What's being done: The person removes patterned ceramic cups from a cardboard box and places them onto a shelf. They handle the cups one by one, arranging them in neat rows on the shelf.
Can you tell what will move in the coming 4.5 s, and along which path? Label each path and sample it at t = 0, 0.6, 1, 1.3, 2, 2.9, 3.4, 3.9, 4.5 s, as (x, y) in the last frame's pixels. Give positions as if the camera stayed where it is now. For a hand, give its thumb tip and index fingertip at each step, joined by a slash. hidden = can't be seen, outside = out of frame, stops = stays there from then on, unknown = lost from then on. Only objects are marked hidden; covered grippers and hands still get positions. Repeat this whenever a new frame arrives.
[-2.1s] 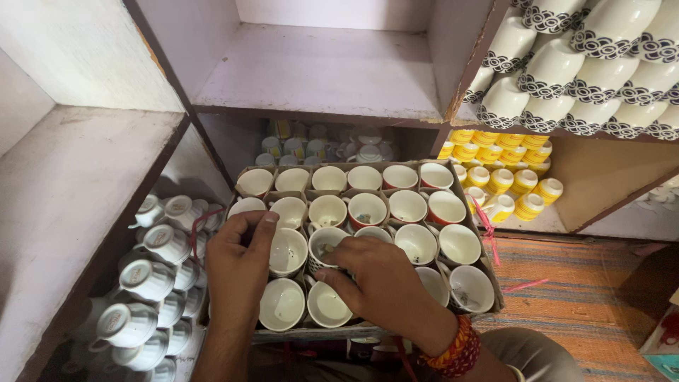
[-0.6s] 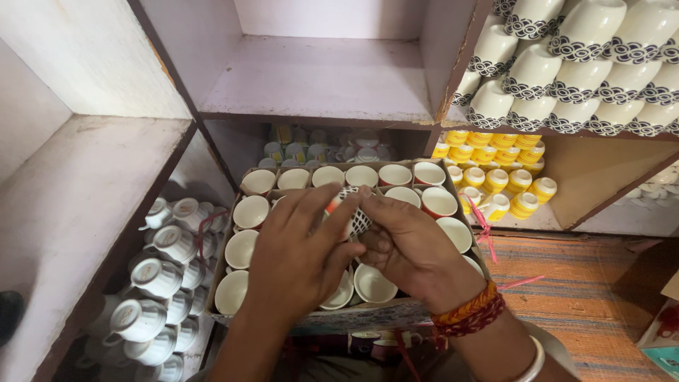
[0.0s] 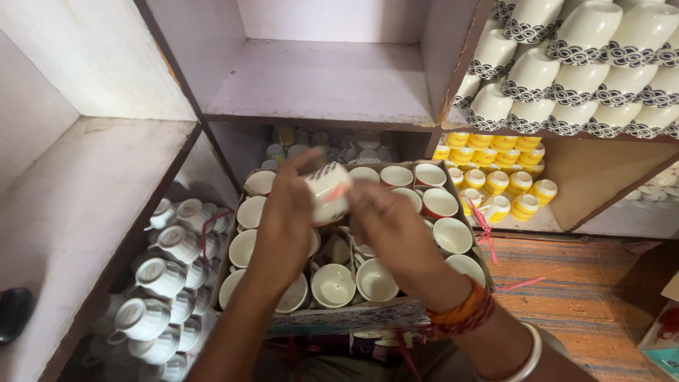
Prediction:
orange-banded black-patterned cup: (328, 192) (308, 172) (323, 166) (320, 166) (348, 81) (355, 83) stops
orange-banded black-patterned cup: (309, 243) (309, 243) (309, 243) (309, 243) (309, 243) (279, 214) (301, 173) (298, 165) (283, 182)
left hand: (303, 169)/(319, 150) (276, 150)/(307, 186) (336, 188)/(308, 138) (325, 175)/(308, 142) (290, 159)/(291, 155) (226, 148)/(245, 145) (285, 133)/(301, 147) (319, 171)/(288, 141) (288, 159)/(284, 153)
right hand: (349, 185)/(329, 197) (319, 200)/(310, 186) (360, 169)/(356, 175) (329, 182)/(336, 122) (337, 96)/(360, 58) (311, 217)/(299, 215) (320, 176)/(305, 194) (324, 142)/(316, 157) (306, 169)/(295, 189)

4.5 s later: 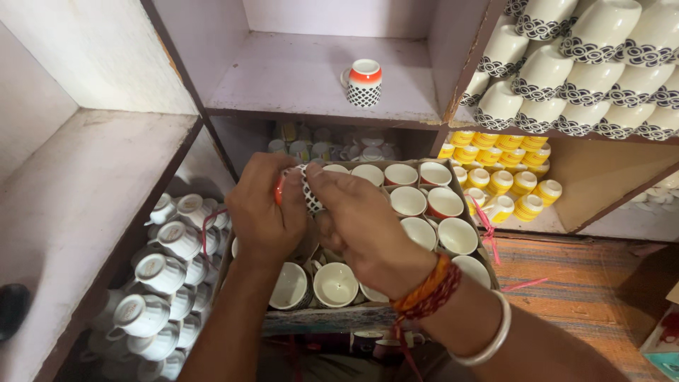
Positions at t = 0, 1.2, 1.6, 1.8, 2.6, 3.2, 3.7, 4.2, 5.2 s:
orange-banded black-patterned cup: (298, 189) (310, 77) (308, 82) stops
orange-banded black-patterned cup: (335, 284) (335, 284) (335, 284) (335, 284) (335, 284) (324, 281) (326, 187) (339, 175) (246, 85)
left hand: (299, 162)/(295, 156) (329, 89)/(300, 79) (316, 90)/(272, 64) (279, 96)/(268, 94) (288, 123)/(294, 131) (278, 124)/(286, 135) (343, 183)/(310, 152) (362, 205)/(323, 152) (262, 95)/(220, 59)
right hand: (316, 173)/(304, 192) (333, 197)/(325, 191) (352, 225)/(341, 223) (335, 222)/(333, 211) (327, 229)/(326, 211) (330, 314)/(334, 287) (351, 144)/(346, 181) (356, 152)/(352, 166) (326, 171)/(319, 161)

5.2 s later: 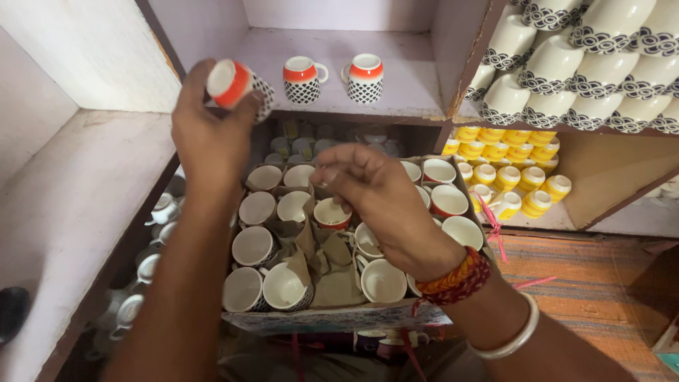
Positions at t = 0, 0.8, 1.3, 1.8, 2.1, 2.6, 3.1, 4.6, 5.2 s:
orange-banded black-patterned cup: (240, 89) (256, 75) stops
orange-banded black-patterned cup: (286, 286) (281, 287) (303, 283) (338, 157) (301, 165) (325, 153) (379, 107) (399, 85) (399, 85)
cardboard box with dividers: (358, 242) (358, 242) (358, 242) (358, 242) (358, 242) (358, 242) (358, 242) (359, 227) (349, 232)
left hand: (258, 97)/(213, 62) (267, 86)/(239, 53) (235, 60)/(221, 54) (354, 172)/(333, 135) (262, 124)/(295, 138) (325, 139)/(322, 136) (363, 128)/(325, 94) (270, 154)/(258, 156) (251, 168)/(235, 174)
right hand: (326, 174)/(318, 164) (290, 306)/(276, 299) (326, 306)/(306, 298) (362, 132)/(369, 146) (307, 202)/(304, 181) (354, 140)/(373, 108) (377, 130)/(385, 78) (331, 205)/(342, 162) (307, 199)/(319, 167)

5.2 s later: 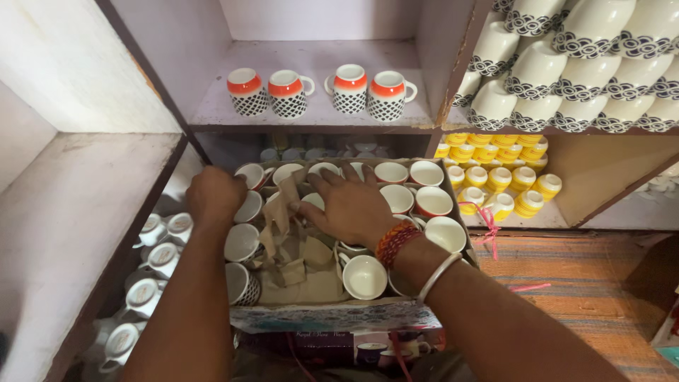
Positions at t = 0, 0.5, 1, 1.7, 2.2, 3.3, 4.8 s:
orange-banded black-patterned cup: (369, 247) (369, 247) (353, 235) (321, 180) (312, 171) (211, 88) (234, 78)
orange-banded black-patterned cup: (241, 284) (241, 284) (241, 284) (241, 284) (241, 284) (241, 284) (231, 273)
left hand: (245, 179)/(228, 186) (250, 156)/(239, 162) (276, 131)/(276, 135) (304, 137)/(315, 142) (337, 170)/(312, 142) (239, 101)/(203, 79) (243, 91)/(253, 89)
right hand: (301, 211)/(313, 177) (350, 203)/(347, 203) (364, 247)/(370, 244) (333, 170)/(323, 181) (334, 153)/(327, 171) (297, 155)/(294, 114) (258, 275)/(239, 271)

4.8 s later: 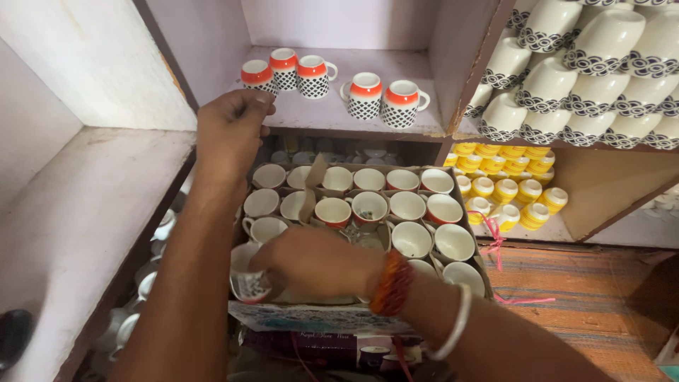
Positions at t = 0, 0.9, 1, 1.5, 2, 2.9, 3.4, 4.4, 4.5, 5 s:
orange-banded black-patterned cup: (251, 273) (334, 161) (350, 162) (339, 173) (346, 188) (311, 163) (288, 105) stops
orange-banded black-patterned cup: (375, 287) (375, 287) (375, 287) (375, 287) (375, 287) (375, 287) (375, 287) (360, 290) (369, 284) (328, 196)
left hand: (265, 99)/(273, 98) (293, 117)/(320, 140) (360, 165)/(325, 127) (340, 179)/(327, 153) (339, 188)/(339, 160) (300, 158)/(304, 157) (304, 114)/(268, 87) (268, 99)/(249, 86) (267, 101)/(262, 96) (329, 199)/(308, 171)
right hand: (272, 277)/(253, 273) (345, 157)/(333, 168) (356, 141)/(340, 161) (351, 151)/(334, 166) (365, 156)/(353, 181) (323, 175)/(313, 176) (356, 188)/(348, 183) (367, 309)/(370, 296) (368, 285)/(371, 280) (328, 186)/(321, 189)

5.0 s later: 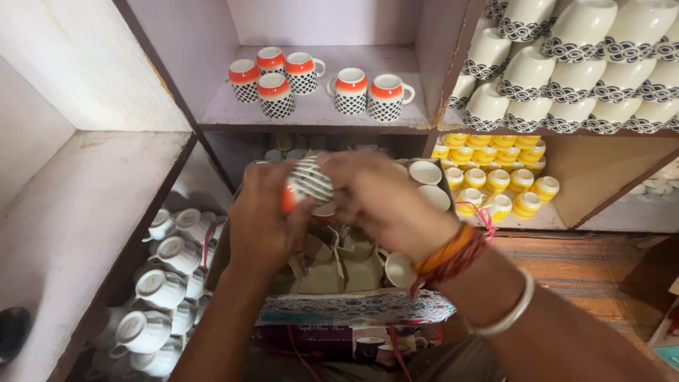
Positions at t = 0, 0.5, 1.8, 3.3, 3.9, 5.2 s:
orange-banded black-patterned cup: (310, 185) (318, 188) (300, 193) (309, 100) stops
orange-banded black-patterned cup: (244, 236) (244, 236) (244, 236) (261, 235) (270, 219) (288, 195)
left hand: (310, 188)/(289, 161) (310, 195)/(292, 160) (291, 171)/(288, 177) (272, 244)/(261, 243) (255, 169)/(267, 185) (292, 158)/(290, 170)
right hand: (311, 175)/(305, 178) (325, 165)/(316, 182) (318, 216)/(330, 176) (277, 145)/(283, 137) (283, 193)/(270, 189) (298, 201)/(311, 135)

